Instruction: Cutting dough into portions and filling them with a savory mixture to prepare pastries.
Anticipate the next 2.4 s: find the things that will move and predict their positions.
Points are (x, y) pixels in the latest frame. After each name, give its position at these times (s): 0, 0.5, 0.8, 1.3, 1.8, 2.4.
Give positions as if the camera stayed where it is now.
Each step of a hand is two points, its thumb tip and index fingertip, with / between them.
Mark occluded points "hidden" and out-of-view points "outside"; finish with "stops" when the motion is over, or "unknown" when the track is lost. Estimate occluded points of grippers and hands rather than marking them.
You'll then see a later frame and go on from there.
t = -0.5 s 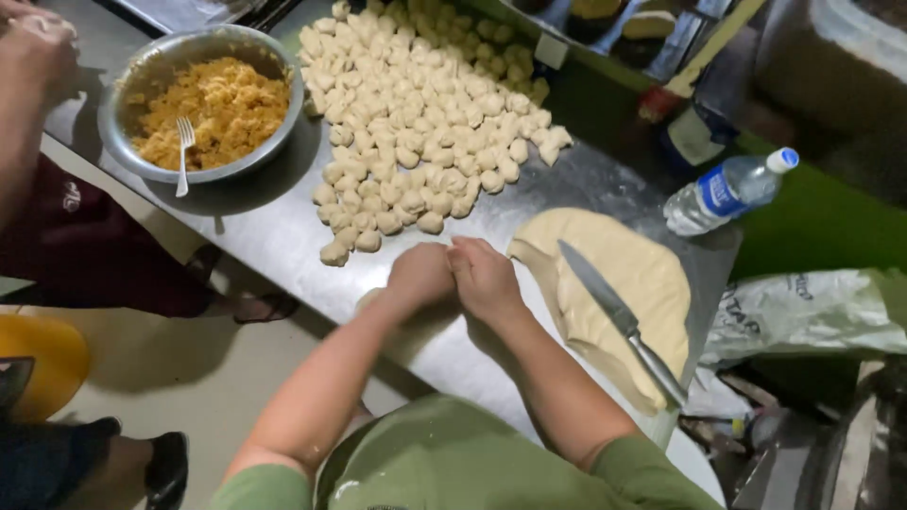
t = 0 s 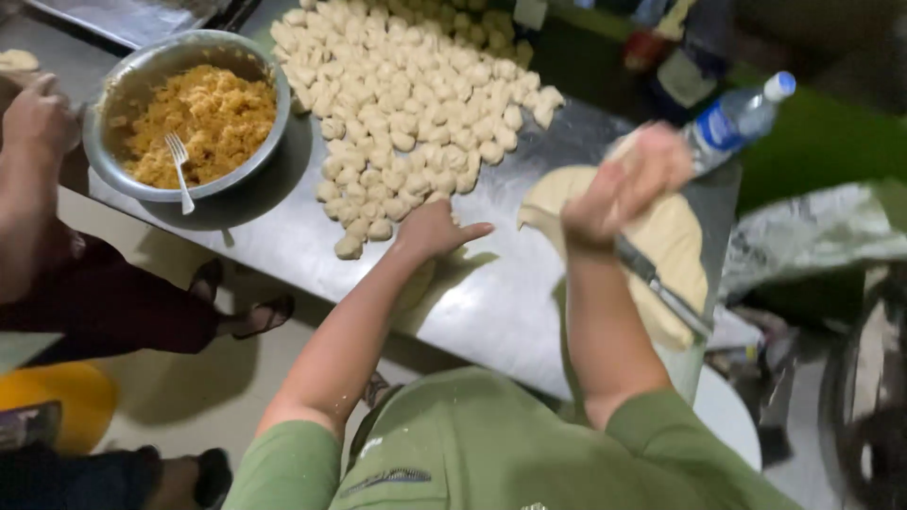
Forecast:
long strip of dough: (421, 272) (420, 278) (436, 297) (472, 270) (455, 261) (435, 250)
left hand: (487, 232)/(447, 219) (446, 267)/(445, 257) (462, 250)/(452, 258) (480, 274)/(461, 212) (486, 248)/(473, 255) (493, 236)/(447, 238)
right hand: (528, 175)/(529, 154) (441, 247)/(437, 238) (445, 241)/(460, 262) (507, 189)/(513, 171) (474, 238)/(475, 222) (578, 200)/(618, 176)

